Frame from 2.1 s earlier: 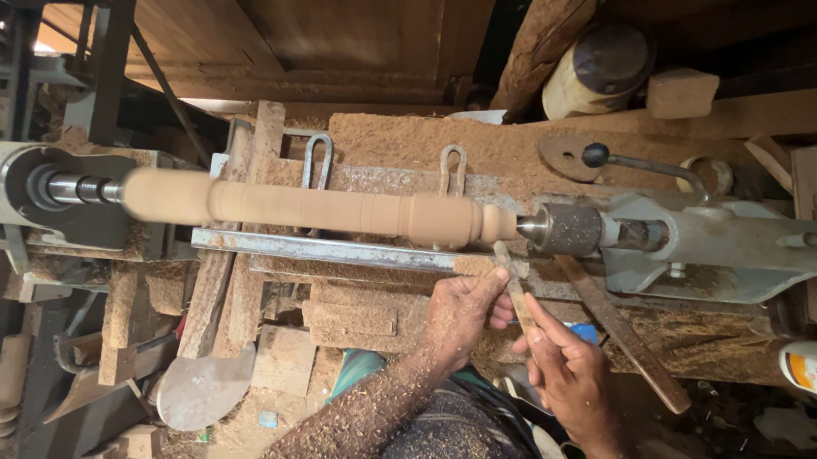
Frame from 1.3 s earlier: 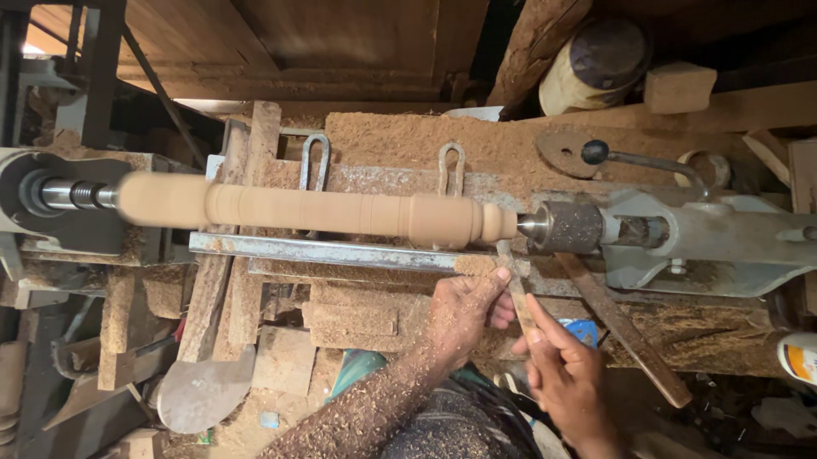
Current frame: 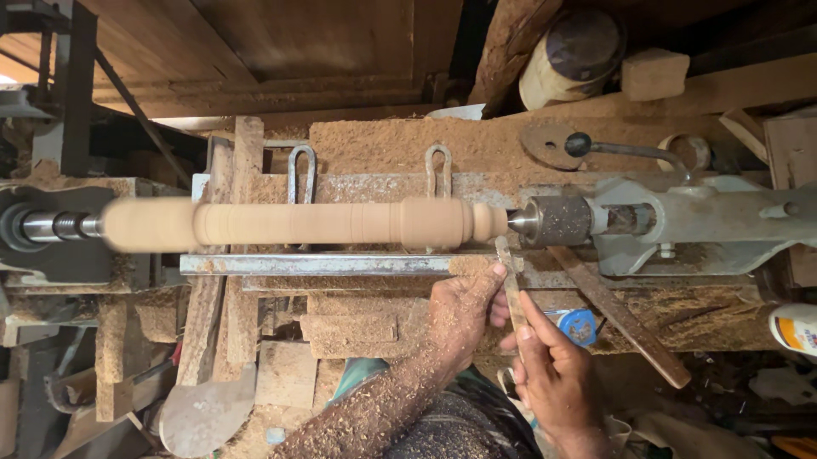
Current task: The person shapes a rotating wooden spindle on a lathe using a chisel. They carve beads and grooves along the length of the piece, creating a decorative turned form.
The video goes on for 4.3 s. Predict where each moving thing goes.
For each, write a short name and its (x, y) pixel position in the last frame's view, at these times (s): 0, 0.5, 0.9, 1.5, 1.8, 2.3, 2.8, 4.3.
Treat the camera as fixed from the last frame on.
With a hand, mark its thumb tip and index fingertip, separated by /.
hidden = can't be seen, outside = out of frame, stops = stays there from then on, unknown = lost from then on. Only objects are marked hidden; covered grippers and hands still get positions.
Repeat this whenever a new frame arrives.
flat metal turning chisel: (516, 306) (557, 275) (629, 291) (642, 315) (627, 331) (616, 346) (606, 351) (612, 383)
left hand: (497, 269)/(507, 292) (538, 237)/(548, 264) (594, 255)/(607, 277) (613, 291)/(624, 312) (594, 304)/(604, 328) (585, 313)/(592, 334) (580, 316)/(587, 336) (588, 340)/(595, 356)
right hand: (524, 335)/(524, 299) (574, 321)/(564, 273) (666, 333)/(636, 281) (675, 354)/(643, 304) (658, 370)/(631, 324) (642, 383)/(621, 337) (629, 388)/(611, 340) (627, 421)/(616, 367)

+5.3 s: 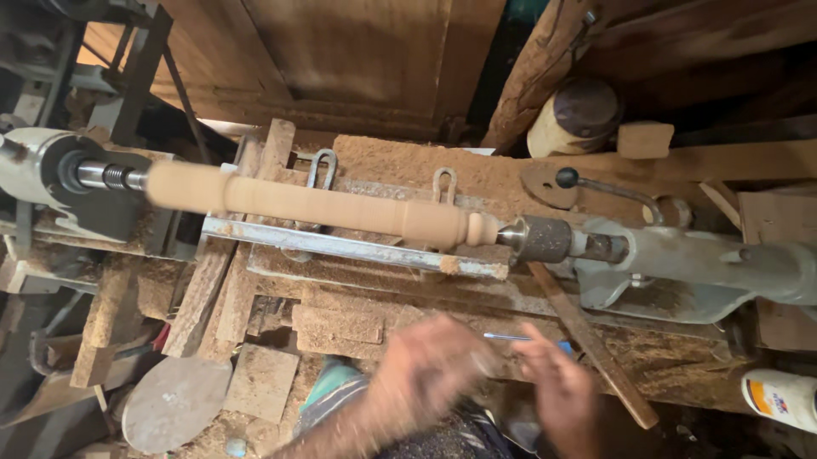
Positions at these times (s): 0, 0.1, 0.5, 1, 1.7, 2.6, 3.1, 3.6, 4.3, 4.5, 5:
flat metal turning chisel: (460, 297) (458, 298) (449, 303) (423, 290) (422, 276) (367, 253) (371, 272) (341, 287) (329, 275) (334, 269) (334, 268)
left hand: (485, 371)/(492, 361) (489, 425)/(499, 410) (437, 359)/(436, 331) (425, 306)/(436, 328) (423, 283)/(429, 310) (367, 252)/(355, 278) (365, 276)/(361, 305) (330, 263)/(349, 266) (326, 226)/(332, 245) stops
right hand: (535, 347)/(521, 336) (555, 352)/(535, 333) (447, 299)/(435, 289) (426, 266)/(436, 245) (427, 251)/(437, 233) (399, 246)/(415, 228) (396, 275)/(414, 250) (333, 294)/(341, 273) (325, 289)/(345, 264) (331, 285)/(348, 260) (330, 282)/(348, 258)

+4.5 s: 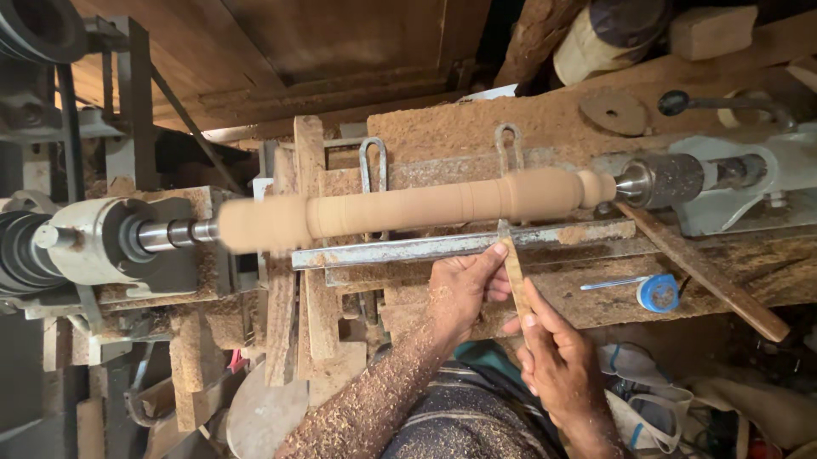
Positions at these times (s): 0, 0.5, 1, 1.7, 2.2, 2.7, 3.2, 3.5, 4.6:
flat metal turning chisel: (521, 301) (522, 300) (522, 299) (531, 298) (525, 300) (521, 295) (522, 298) (518, 299) (561, 277)
left hand: (499, 247)/(509, 268) (499, 246)/(509, 267) (502, 246)/(510, 268) (501, 245)/(512, 267) (500, 251)/(510, 271) (499, 243)/(508, 265) (502, 247)/(509, 269) (500, 247)/(507, 269) (515, 240)/(531, 260)
right hand: (527, 322)/(526, 284) (527, 318)/(527, 282) (528, 319)/(526, 283) (539, 316)/(533, 281) (534, 323)/(529, 286) (526, 316)/(524, 280) (526, 322)/(526, 284) (524, 321)/(522, 283) (581, 297)/(562, 266)

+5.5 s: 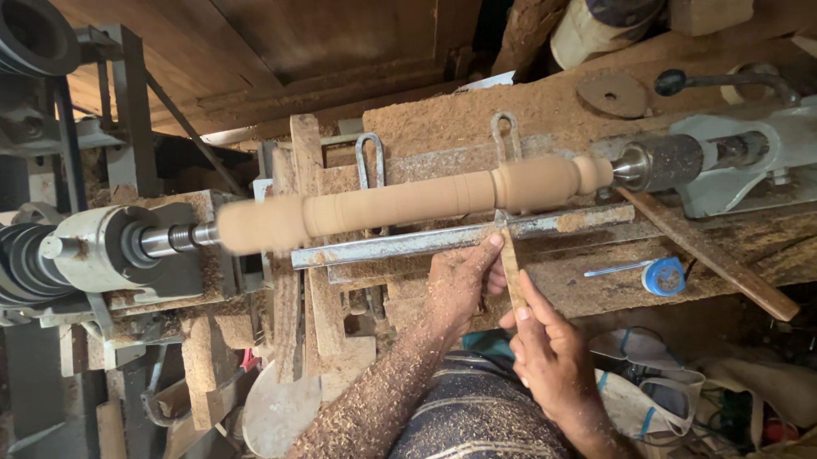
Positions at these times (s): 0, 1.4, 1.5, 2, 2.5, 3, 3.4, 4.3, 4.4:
flat metal turning chisel: (516, 292) (553, 263) (560, 262) (522, 308) (489, 300) (488, 295) (486, 296) stops
left hand: (495, 239)/(504, 263) (507, 226)/(524, 243) (511, 226)/(526, 245) (489, 247)/(504, 262) (462, 244)/(478, 263) (461, 240)/(477, 262) (463, 241)/(477, 260) (455, 244)/(471, 268) (454, 241)/(470, 266)
right hand: (521, 315)/(523, 276) (570, 279)/(557, 251) (578, 275)/(563, 248) (526, 323)/(518, 275) (494, 314)/(492, 272) (493, 308)/(491, 269) (490, 312)/(489, 272) stops

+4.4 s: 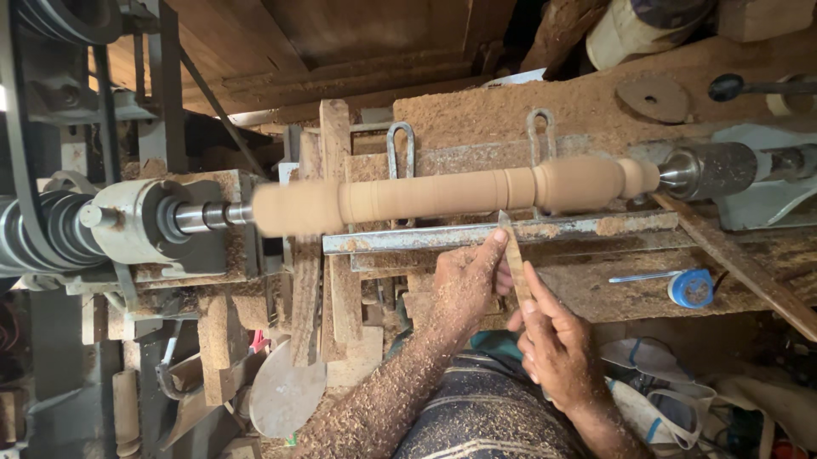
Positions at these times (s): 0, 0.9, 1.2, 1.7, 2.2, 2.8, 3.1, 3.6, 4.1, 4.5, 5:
flat metal turning chisel: (523, 292) (512, 284) (514, 290) (508, 296) (440, 299) (475, 295) (487, 297) (489, 291) (454, 273) (429, 261) (459, 281)
left hand: (500, 235)/(512, 262) (498, 229)/(509, 256) (500, 230)/(511, 261) (510, 263)/(517, 272) (465, 257)/(469, 269) (474, 302)/(480, 311) (489, 303)/(498, 315) (492, 292)/(498, 305) (453, 280)/(456, 292) (433, 261)/(423, 285) (454, 292)/(458, 296)
right hand: (528, 307)/(525, 269) (515, 301)/(519, 262) (514, 304)/(519, 265) (502, 304)/(510, 258) (449, 294)/(461, 248) (496, 271)/(509, 239) (494, 274)/(503, 241) (495, 264)/(504, 236) (478, 261)/(490, 227) (473, 257)/(483, 225) (480, 287)/(496, 242)

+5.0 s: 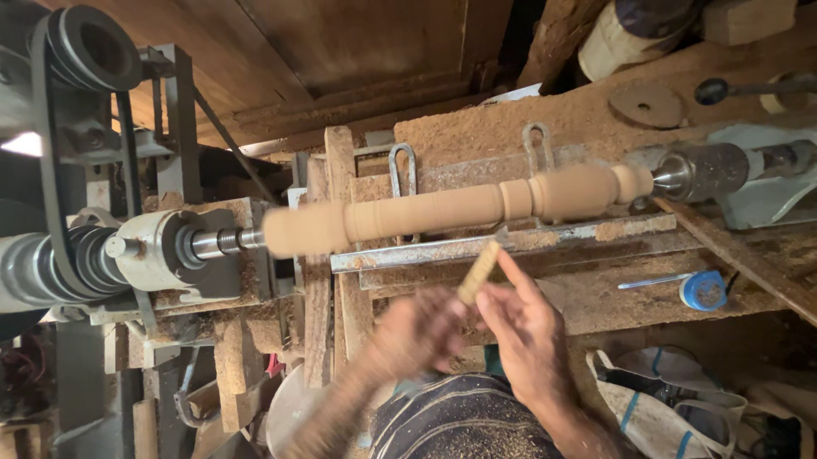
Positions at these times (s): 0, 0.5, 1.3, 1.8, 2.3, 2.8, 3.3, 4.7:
flat metal turning chisel: (465, 296) (533, 320) (538, 300) (544, 290) (523, 304) (519, 299) (534, 292) (554, 298)
left hand: (460, 307)/(465, 311) (514, 267)/(524, 275) (515, 252)/(527, 269) (514, 249)/(525, 265) (503, 256)/(513, 277) (500, 250)/(512, 273) (508, 246)/(521, 267) (532, 249)/(544, 270)
right hand: (486, 301)/(499, 256) (527, 314)/(534, 273) (543, 315)/(541, 277) (552, 308)/(545, 269) (527, 323)/(527, 283) (521, 314)/(523, 276) (541, 310)/(538, 275) (557, 314)/(553, 278)

